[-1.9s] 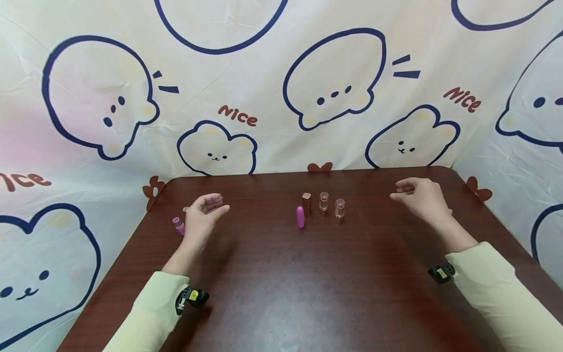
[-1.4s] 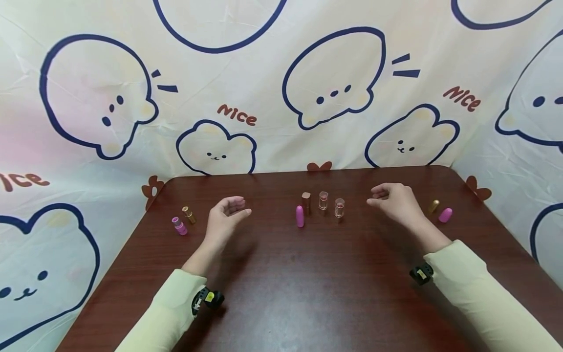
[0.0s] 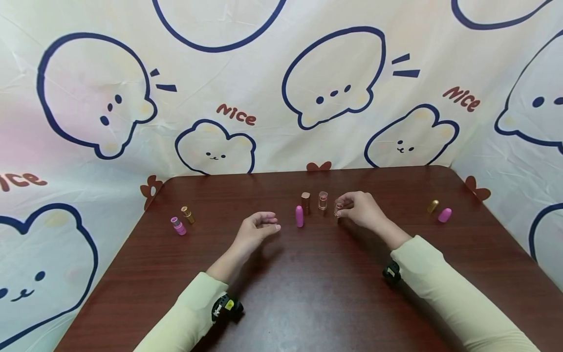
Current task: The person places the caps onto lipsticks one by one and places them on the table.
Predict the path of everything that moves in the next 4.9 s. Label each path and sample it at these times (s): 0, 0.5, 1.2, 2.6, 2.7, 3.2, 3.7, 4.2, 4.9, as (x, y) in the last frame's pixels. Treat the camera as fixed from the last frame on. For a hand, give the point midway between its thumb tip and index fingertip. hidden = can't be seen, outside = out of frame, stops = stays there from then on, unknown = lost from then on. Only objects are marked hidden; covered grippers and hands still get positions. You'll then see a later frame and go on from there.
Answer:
silver lipstick tube: (338, 212) (337, 216) (320, 206) (305, 193) (304, 193) (303, 192) (291, 188) (283, 188) (270, 189)
clear lipstick cap: (339, 204) (339, 207) (330, 197) (323, 188) (322, 188) (321, 189) (331, 183) (333, 183) (352, 180)
left hand: (273, 221) (280, 222) (290, 211) (298, 196) (298, 196) (297, 194) (282, 190) (274, 190) (261, 192)
right hand: (331, 208) (332, 208) (325, 199) (315, 188) (314, 188) (313, 188) (325, 183) (327, 183) (346, 179)

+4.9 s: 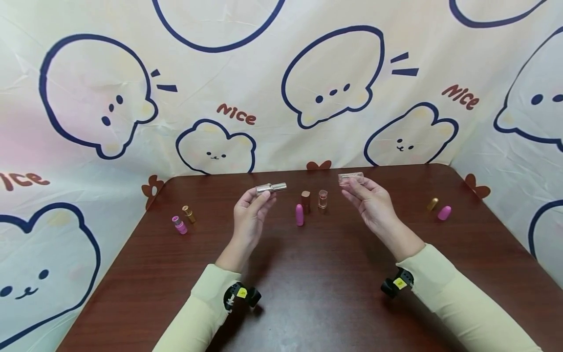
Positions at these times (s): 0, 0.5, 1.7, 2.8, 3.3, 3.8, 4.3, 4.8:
silver lipstick tube: (270, 188) (264, 189) (253, 198) (238, 205) (224, 207) (203, 217) (189, 224) (173, 230)
clear lipstick cap: (351, 178) (370, 175) (404, 183) (403, 190) stops
left hand: (261, 190) (254, 190) (247, 196) (232, 209) (220, 211) (199, 220) (185, 228) (171, 232)
right hand: (346, 177) (364, 174) (395, 186) (396, 193) (396, 195) (396, 196) (395, 193) (394, 179)

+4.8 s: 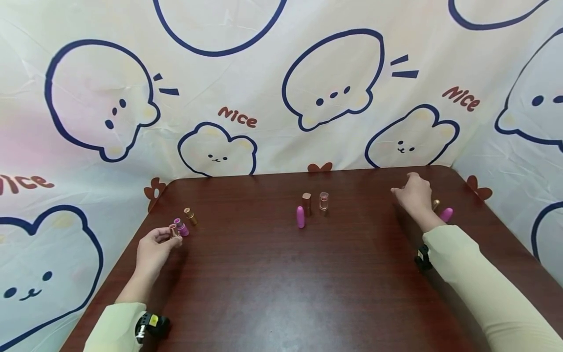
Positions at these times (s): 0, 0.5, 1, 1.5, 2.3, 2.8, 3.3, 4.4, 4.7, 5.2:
silver lipstick tube: (324, 205) (324, 205) (324, 205) (324, 205) (323, 207) (323, 207) (322, 195) (319, 180) (319, 178) (316, 176)
clear lipstick cap: (324, 198) (324, 198) (324, 198) (324, 198) (323, 198) (326, 195) (330, 185) (340, 177) stops
left hand: (173, 234) (165, 233) (167, 235) (168, 236) (169, 236) (169, 237) (168, 235) (156, 215) (174, 203) (234, 192)
right hand: (395, 181) (369, 179) (335, 190) (324, 198) (316, 203) (318, 201) (323, 189) (329, 178) (328, 177) (326, 175)

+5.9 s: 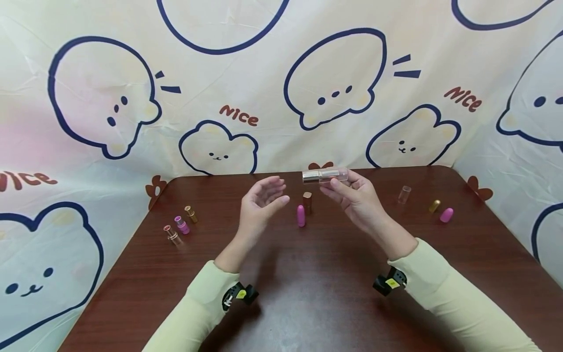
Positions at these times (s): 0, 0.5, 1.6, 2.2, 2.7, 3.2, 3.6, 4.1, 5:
silver lipstick tube: (314, 176) (312, 177) (311, 179) (297, 174) (287, 177) (276, 180) (271, 182) (265, 183) (254, 185)
clear lipstick cap: (335, 174) (333, 176) (331, 177) (347, 169) (355, 172) (372, 173) (390, 173) (407, 176) (420, 194)
left hand: (278, 188) (296, 181) (303, 181) (284, 177) (274, 179) (264, 181) (259, 182) (253, 183) (245, 184)
right hand: (324, 174) (321, 175) (320, 178) (337, 169) (345, 170) (364, 174) (381, 175) (398, 178) (411, 201)

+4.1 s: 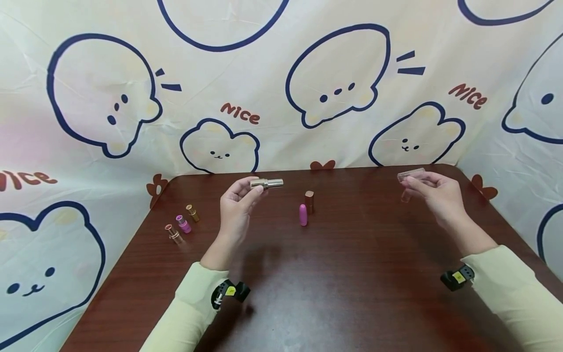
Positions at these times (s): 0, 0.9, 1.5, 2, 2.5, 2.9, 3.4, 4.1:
silver lipstick tube: (267, 183) (255, 184) (254, 188) (250, 188) (243, 187) (235, 186) (226, 189) (223, 196)
clear lipstick cap: (411, 175) (424, 193) (421, 199) stops
left hand: (254, 182) (247, 184) (246, 188) (245, 188) (239, 189) (231, 189) (223, 192) (218, 200)
right hand: (402, 177) (415, 200) (413, 208) stops

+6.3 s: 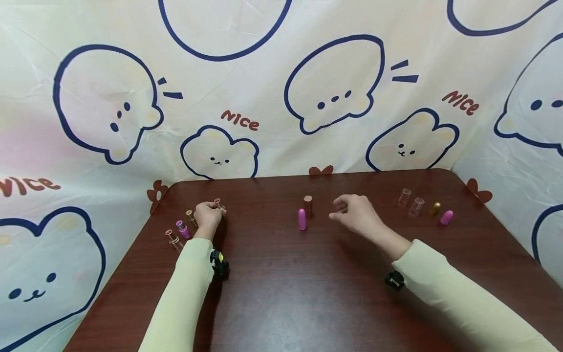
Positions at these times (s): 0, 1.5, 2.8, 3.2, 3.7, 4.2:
pink capped lipstick: (302, 219) (301, 220) (311, 208) (308, 203) (310, 195) (311, 184)
left hand: (217, 210) (217, 209) (209, 201) (209, 197) (220, 191) (246, 186)
right hand: (325, 210) (294, 219) (304, 206) (304, 201) (308, 194) (312, 183)

